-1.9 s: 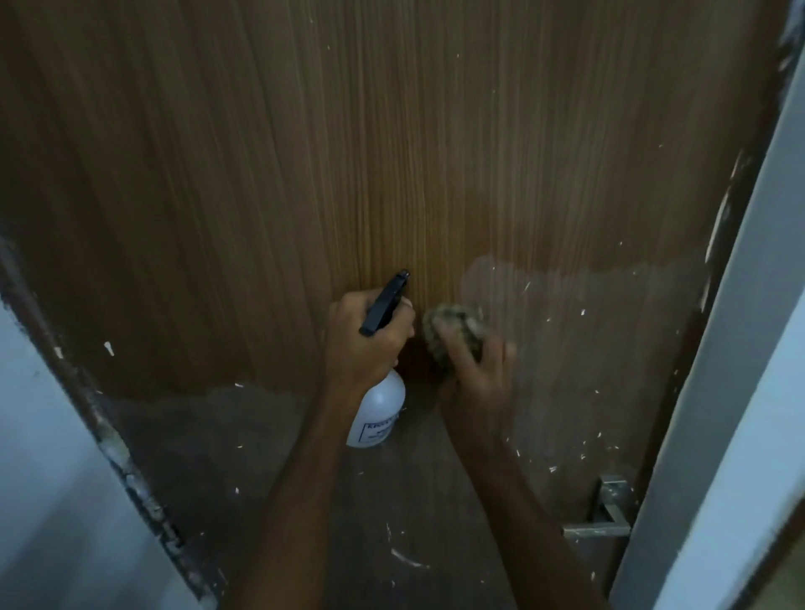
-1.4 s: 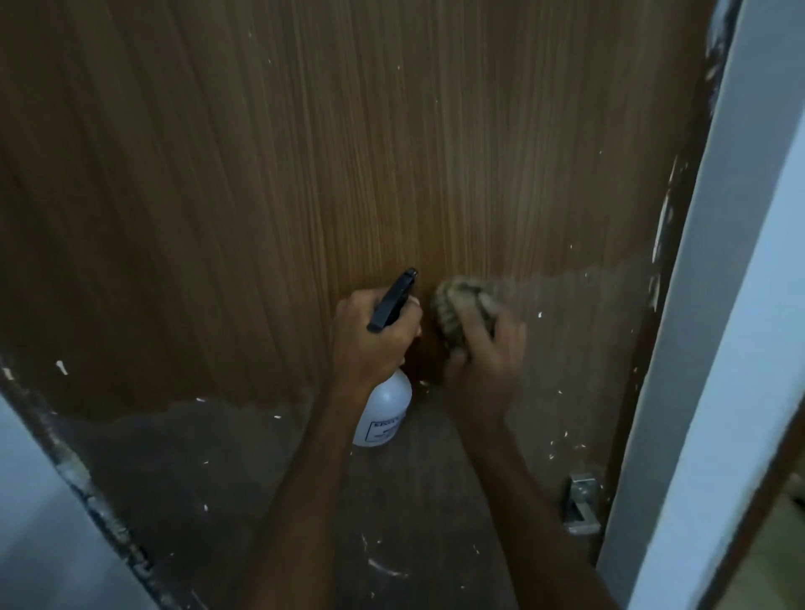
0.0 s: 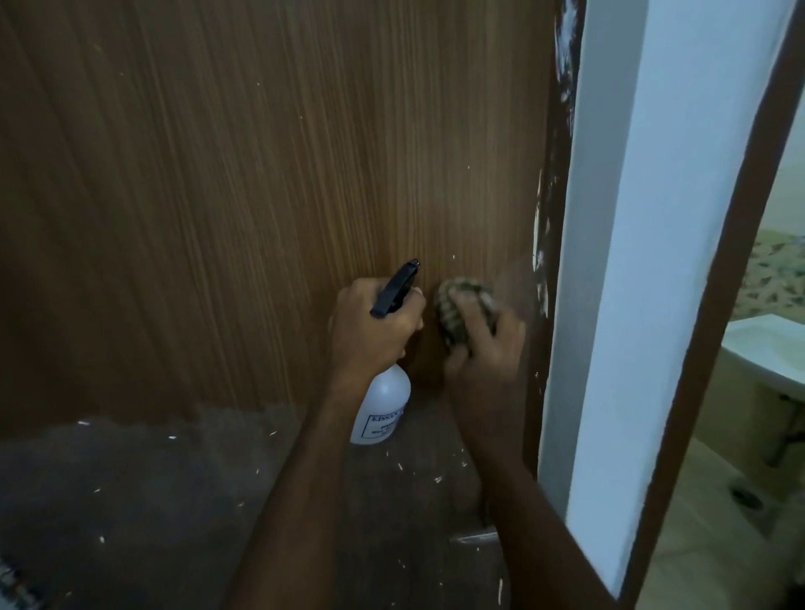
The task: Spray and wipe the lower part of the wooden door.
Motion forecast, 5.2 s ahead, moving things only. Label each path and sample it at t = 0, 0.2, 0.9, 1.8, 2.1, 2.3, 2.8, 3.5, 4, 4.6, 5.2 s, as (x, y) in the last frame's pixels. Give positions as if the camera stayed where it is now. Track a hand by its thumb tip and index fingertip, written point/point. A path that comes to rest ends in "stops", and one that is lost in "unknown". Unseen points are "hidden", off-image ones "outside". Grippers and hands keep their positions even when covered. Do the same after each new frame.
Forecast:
white spray bottle with black nozzle: (382, 372) (403, 368) (440, 377) (447, 460) (435, 500) (432, 504) (434, 496) (396, 487) (361, 506) (296, 508) (234, 515)
checkered cleaning cloth: (465, 311) (473, 263) (515, 316) (501, 388) (511, 336) (507, 363) (509, 369) (442, 424) (398, 407) (349, 397) (305, 468)
left hand: (410, 290)/(414, 323) (432, 284)/(434, 317) (461, 296)/(466, 326) (476, 385)/(464, 413) (473, 434)/(464, 463) (474, 430)/(462, 460) (458, 422)/(443, 453) (412, 411)/(407, 441) (373, 427)/(369, 459) (313, 429)/(303, 467) (256, 431)/(251, 467)
right hand: (469, 343)/(461, 296) (481, 296)/(469, 251) (519, 336)/(516, 299) (489, 411)/(497, 374) (516, 360)/(509, 322) (513, 380)/(505, 352) (505, 391)/(505, 358) (424, 443)/(430, 412) (391, 423)/(392, 394) (342, 405)/(343, 387) (313, 477)/(297, 454)

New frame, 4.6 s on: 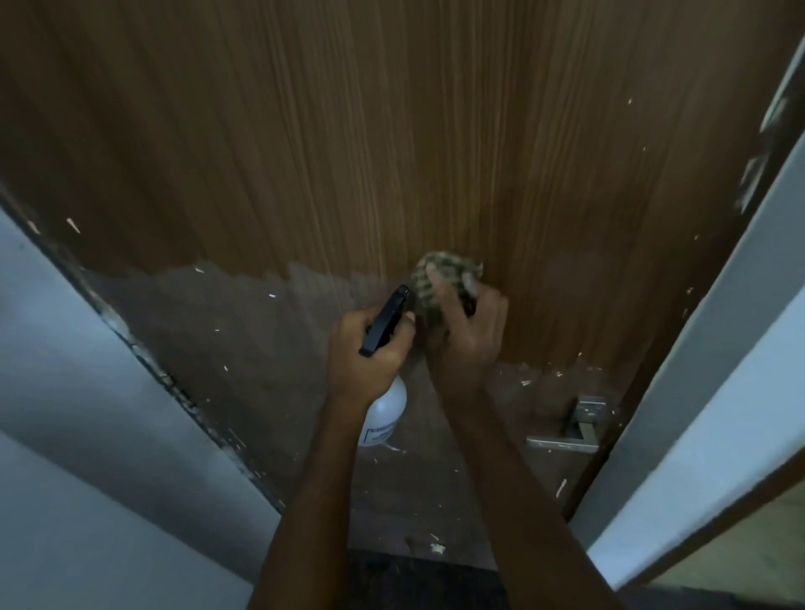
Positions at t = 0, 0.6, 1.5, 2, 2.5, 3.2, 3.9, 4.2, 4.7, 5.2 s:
white spray bottle with black nozzle: (384, 382) (328, 377) (266, 380) (231, 391) (204, 399) (164, 391) (140, 382) (136, 387) (113, 380) (99, 384)
checkered cleaning cloth: (447, 284) (393, 347) (337, 349) (298, 316) (290, 306) (226, 269) (202, 307) (193, 304) (185, 319) (160, 316)
left hand: (406, 312)/(392, 346) (349, 304)/(343, 337) (290, 312)/(287, 342) (263, 331)/(247, 360) (233, 332)/(224, 367) (181, 325)/(190, 355) (152, 316)/(169, 337) (148, 322)/(162, 344) (118, 312)/(139, 329) (92, 314)/(121, 330)
right hand: (437, 292)/(442, 272) (400, 357)/(386, 333) (337, 360)/(326, 331) (307, 329)/(297, 299) (298, 320)/(285, 286) (234, 283)/(218, 248) (197, 326)/(196, 295) (186, 329)/(179, 292) (185, 347)/(171, 310) (159, 352)/(142, 312)

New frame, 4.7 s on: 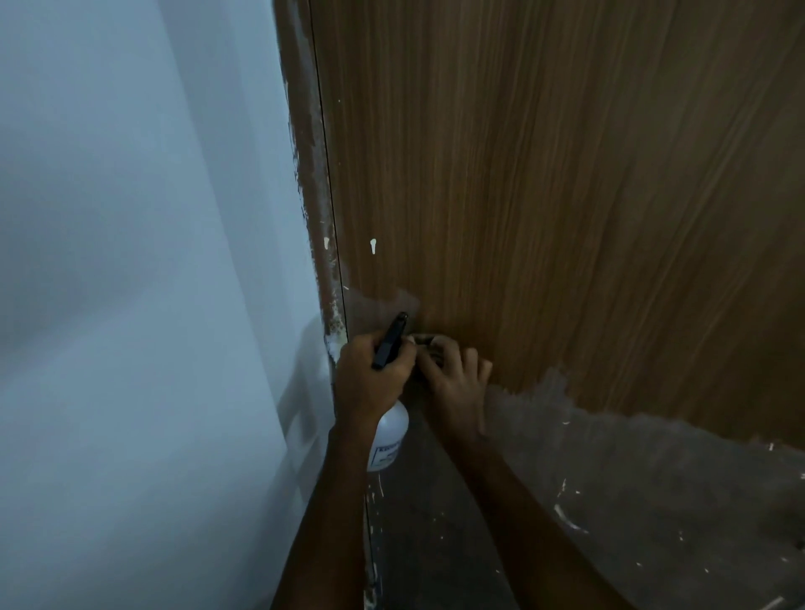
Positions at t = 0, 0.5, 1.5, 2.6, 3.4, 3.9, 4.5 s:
white spray bottle with black nozzle: (386, 407) (365, 409) (347, 394) (344, 435) (357, 484) (360, 473) (374, 457)
checkered cleaning cloth: (425, 351) (398, 344) (351, 278) (360, 354) (372, 400) (386, 406) (416, 408)
left hand: (411, 337)/(404, 357) (383, 336)/(377, 354) (349, 323)/(350, 345) (348, 371)/(352, 389) (368, 420)/(368, 440) (370, 409)/(370, 428) (380, 395)/(385, 407)
right hand: (413, 380)/(421, 341) (384, 381)/(389, 338) (342, 301)/(355, 265) (356, 390)/(353, 349) (377, 424)/(371, 392) (388, 433)/(381, 397) (418, 436)/(420, 400)

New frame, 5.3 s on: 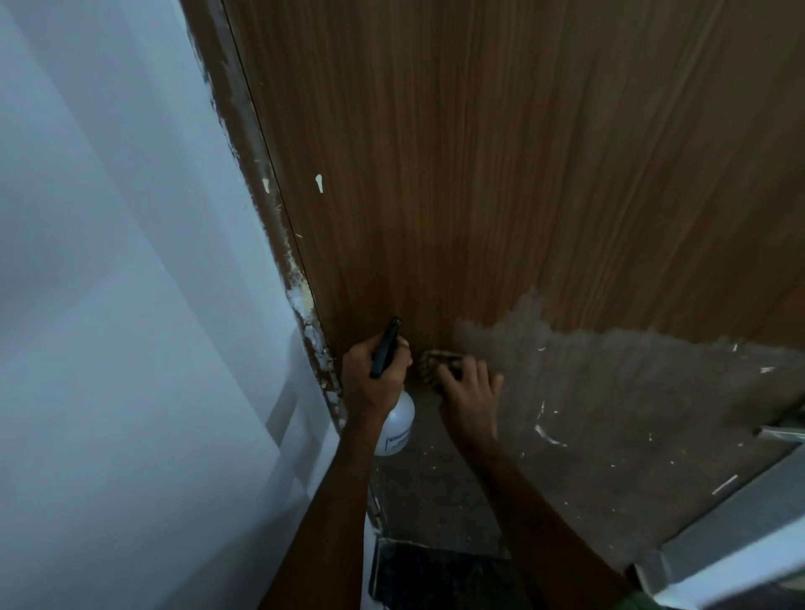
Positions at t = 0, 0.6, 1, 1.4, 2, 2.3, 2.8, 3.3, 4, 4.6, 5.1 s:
white spray bottle with black nozzle: (392, 399) (429, 390) (452, 380) (474, 379) (496, 398) (531, 393) (580, 395) (611, 404) (658, 402) (705, 404) (730, 407)
checkered cleaning cloth: (440, 369) (492, 317) (515, 312) (527, 346) (572, 318) (564, 380) (611, 351) (657, 329) (666, 403) (747, 351) (794, 351)
left hand: (401, 339)/(406, 354) (443, 330)/(442, 349) (463, 322)/(462, 341) (486, 320)/(483, 341) (511, 337)/(504, 359) (544, 332)/(538, 354) (587, 335)/(578, 359) (625, 340)/(610, 364) (676, 343)/(662, 364) (725, 344)/(703, 366) (750, 350)/(736, 368)
right hand: (447, 393)/(441, 365) (493, 335)/(496, 313) (512, 333)/(519, 309) (521, 368)/(529, 340) (564, 338)/(579, 317) (567, 402)/(573, 377) (615, 370)/(620, 349) (654, 353)/(671, 332) (677, 422)/(676, 394) (754, 369)/(761, 350) (783, 370)/outside

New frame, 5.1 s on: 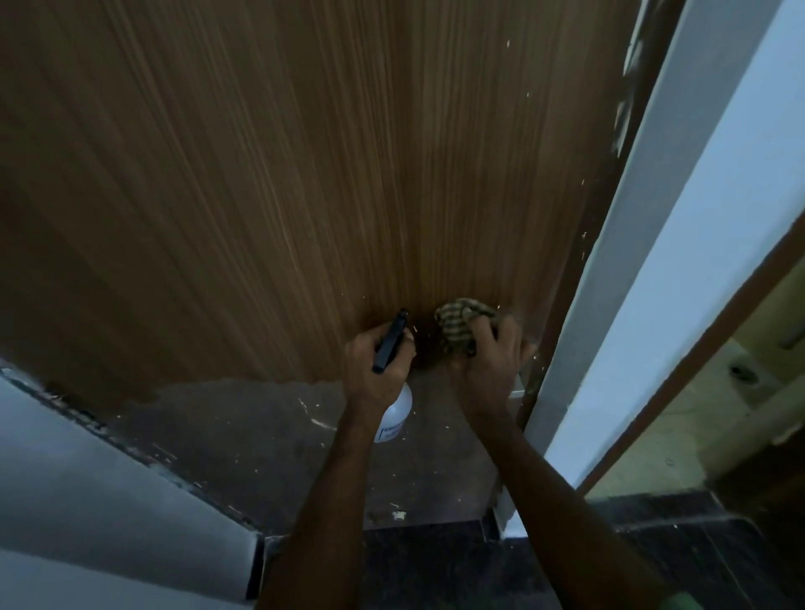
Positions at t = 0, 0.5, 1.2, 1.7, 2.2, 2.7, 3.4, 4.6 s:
white spray bottle with black nozzle: (392, 387) (415, 402) (448, 397) (430, 455) (421, 457) (417, 444) (438, 435) (445, 435)
checkered cleaning cloth: (464, 323) (514, 328) (533, 329) (550, 368) (519, 396) (473, 395) (530, 372) (525, 353)
left hand: (405, 332)/(406, 349) (458, 353)/(447, 372) (485, 343)/(469, 365) (483, 421)/(476, 432) (473, 428)/(461, 444) (454, 402)/(447, 420) (497, 399)/(484, 414) (478, 383)/(467, 404)
right hand: (457, 341)/(471, 321) (508, 346)/(527, 323) (524, 346)/(539, 320) (539, 388)/(558, 359) (511, 417)/(527, 388) (471, 410)/(470, 389) (524, 375)/(546, 364) (524, 361)/(538, 338)

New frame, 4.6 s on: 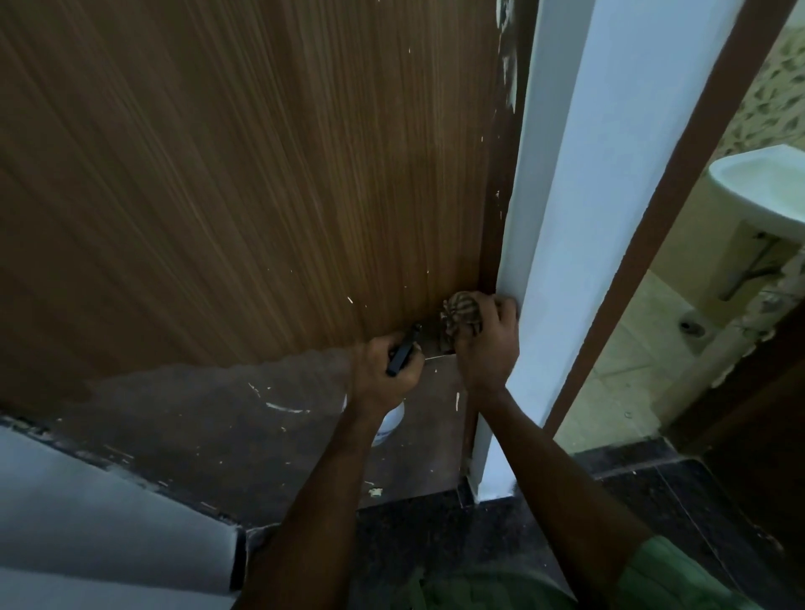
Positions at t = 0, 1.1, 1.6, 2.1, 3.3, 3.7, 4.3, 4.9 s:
white spray bottle with black nozzle: (385, 399) (394, 407) (410, 423) (392, 421) (354, 410) (342, 401) (328, 393) (333, 394)
checkered cleaning cloth: (462, 316) (475, 343) (458, 366) (440, 373) (426, 375) (426, 379) (450, 399) (439, 387)
left hand: (415, 347)/(405, 367) (439, 387)/(437, 389) (436, 391)/(429, 391) (422, 394)/(413, 385) (393, 364)/(374, 383) (384, 360)/(361, 378) (388, 375)/(371, 382) (395, 377)/(374, 383)
right hand: (461, 323)/(472, 300) (477, 347)/(491, 334) (463, 374)/(460, 362) (438, 374)/(443, 368) (431, 400)/(423, 357) (432, 399)/(422, 360) (443, 408)/(457, 386) (442, 384)/(438, 373)

